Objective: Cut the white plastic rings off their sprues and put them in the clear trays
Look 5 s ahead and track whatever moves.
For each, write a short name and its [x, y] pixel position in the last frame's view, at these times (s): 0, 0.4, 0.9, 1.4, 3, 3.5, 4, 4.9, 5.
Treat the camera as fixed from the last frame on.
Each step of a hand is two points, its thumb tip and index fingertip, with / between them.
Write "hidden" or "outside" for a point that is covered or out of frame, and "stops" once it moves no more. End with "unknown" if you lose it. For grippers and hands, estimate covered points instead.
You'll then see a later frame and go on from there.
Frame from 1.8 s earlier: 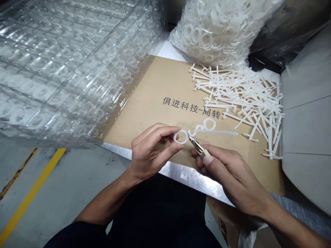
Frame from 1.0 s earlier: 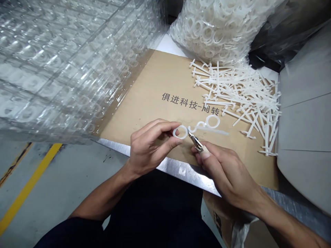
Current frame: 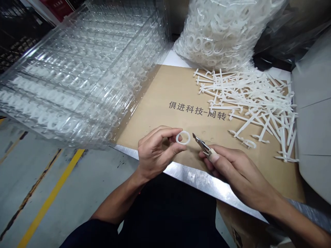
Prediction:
metal cutters with cream handles: [204, 147] [204, 148] [206, 145] [212, 143] hidden hidden [220, 154] [180, 193] [180, 195]
white plastic ring: [183, 138] [184, 139] [187, 142] [197, 158] hidden hidden hidden hidden hidden
white plastic sprue: [242, 129] [242, 129] [242, 129] [242, 129] [242, 129] [242, 129] [242, 129] [235, 122] [213, 118]
white plastic ring: [250, 144] [250, 144] [250, 144] [250, 144] [250, 144] [250, 144] [250, 144] [229, 138] [209, 133]
left hand: [187, 143]/[184, 132] [189, 147]/[184, 132] [192, 150]/[187, 136] [200, 170]/[205, 154] outside [38, 64]/[51, 65] outside/[26, 56] [223, 135]/[220, 134] [201, 130]/[205, 128]
right hand: [208, 150]/[202, 164] [208, 150]/[204, 165] [210, 149]/[202, 161] [200, 157]/[200, 152] unknown

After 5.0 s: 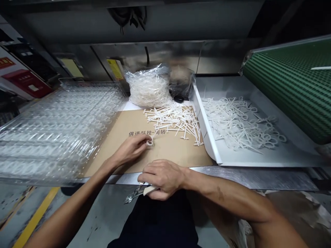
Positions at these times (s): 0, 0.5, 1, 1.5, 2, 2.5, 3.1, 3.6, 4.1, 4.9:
metal cutters with cream handles: [140, 192] [140, 186] [149, 161] [152, 150] [152, 150] [152, 151] [153, 151] [153, 151] [154, 150] [155, 148]
white plastic sprue: [154, 134] [142, 135] [141, 136] [146, 135] [149, 138] [152, 140] [153, 141] [156, 141] [157, 141] [163, 136]
white plastic ring: [149, 143] [138, 142] [134, 140] [134, 142] [136, 145] stops
left hand: [149, 143]/[153, 142] [139, 145]/[140, 140] [136, 142]/[134, 140] [138, 145]/[135, 139] [141, 148]/[137, 141] [141, 148]/[137, 142] [143, 149]/[138, 142] stops
right hand: [147, 192]/[141, 182] [147, 186]/[141, 177] [150, 170]/[144, 160] [152, 152]/[151, 158] [153, 153]/[154, 161] [153, 153]/[154, 161] [153, 152]/[154, 161] [153, 152]/[155, 161] [154, 152]/[156, 161] [155, 150]/[159, 161]

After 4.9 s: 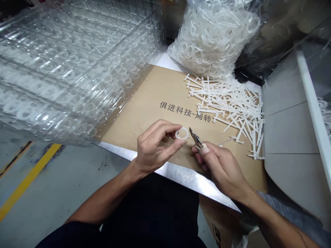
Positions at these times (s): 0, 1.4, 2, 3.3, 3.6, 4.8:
metal cutters with cream handles: [198, 141] [204, 139] [203, 172] [232, 130] [231, 130] hidden
white plastic ring: [182, 134] [185, 138] [187, 141] [183, 138] [184, 139] [11, 122]
left hand: [186, 139]/[184, 129] [190, 145]/[185, 135] [190, 146]/[190, 138] [191, 150]/[184, 134] [191, 149]/[183, 134] [30, 134]/outside
right hand: [200, 146]/[199, 161] [205, 147]/[200, 151] [200, 170]/[192, 157] [221, 144]/[217, 140] [220, 145]/[214, 140] unknown

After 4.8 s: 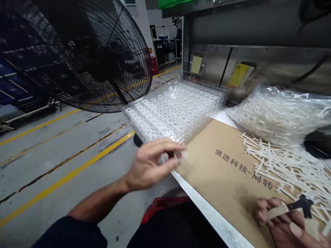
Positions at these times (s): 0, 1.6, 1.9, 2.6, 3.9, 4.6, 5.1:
metal cutters with cream handles: hidden hidden [264, 221] [222, 233] [228, 219] [229, 221] [233, 229]
white plastic ring: [182, 156] [157, 106] hidden hidden hidden hidden hidden
left hand: [179, 160]/[187, 147] [157, 106]/[162, 107] [166, 139]/[173, 133] [283, 214]/[284, 210] unknown

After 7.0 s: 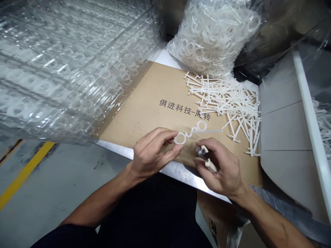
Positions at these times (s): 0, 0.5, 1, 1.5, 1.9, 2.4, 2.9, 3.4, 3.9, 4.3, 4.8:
metal cutters with cream handles: [204, 156] [193, 170] [204, 154] [196, 152] [195, 151] [195, 150] [195, 150] [195, 150] [194, 148] [196, 145] [197, 144]
white plastic sprue with ring: [197, 130] [202, 137] [196, 127] [199, 133] [199, 133] [201, 135] [202, 135] [203, 136] [200, 138] [211, 131] [211, 131]
left hand: [181, 144]/[181, 136] [183, 148]/[182, 139] [175, 139]/[173, 131] [176, 142]/[175, 132] [177, 143]/[175, 132] [178, 144]/[177, 132] [179, 144]/[177, 134] [179, 143]/[178, 134] [178, 142]/[179, 134] [180, 142]/[178, 133] [183, 145]/[177, 134]
right hand: [198, 158]/[196, 144] [198, 164]/[186, 145] [198, 164]/[192, 142] [197, 159]/[190, 161] [195, 157]/[188, 158] [197, 157]/[190, 159] [196, 156]/[191, 162] [196, 157]/[191, 161] [195, 154]/[193, 164] [198, 150]/[193, 160] [199, 148]/[196, 160]

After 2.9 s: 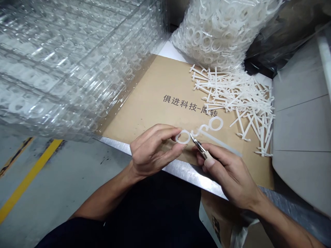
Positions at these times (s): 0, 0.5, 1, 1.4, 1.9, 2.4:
metal cutters with cream handles: [201, 149] [201, 149] [200, 147] [202, 143] stops
white plastic sprue with ring: [208, 133] [210, 134] [206, 136] [218, 129] stops
right hand: [203, 155]/[197, 162] [203, 156]/[197, 161] [202, 154]/[198, 164] [204, 149]/[199, 159] [206, 147]/[201, 159] [205, 147]/[196, 154]

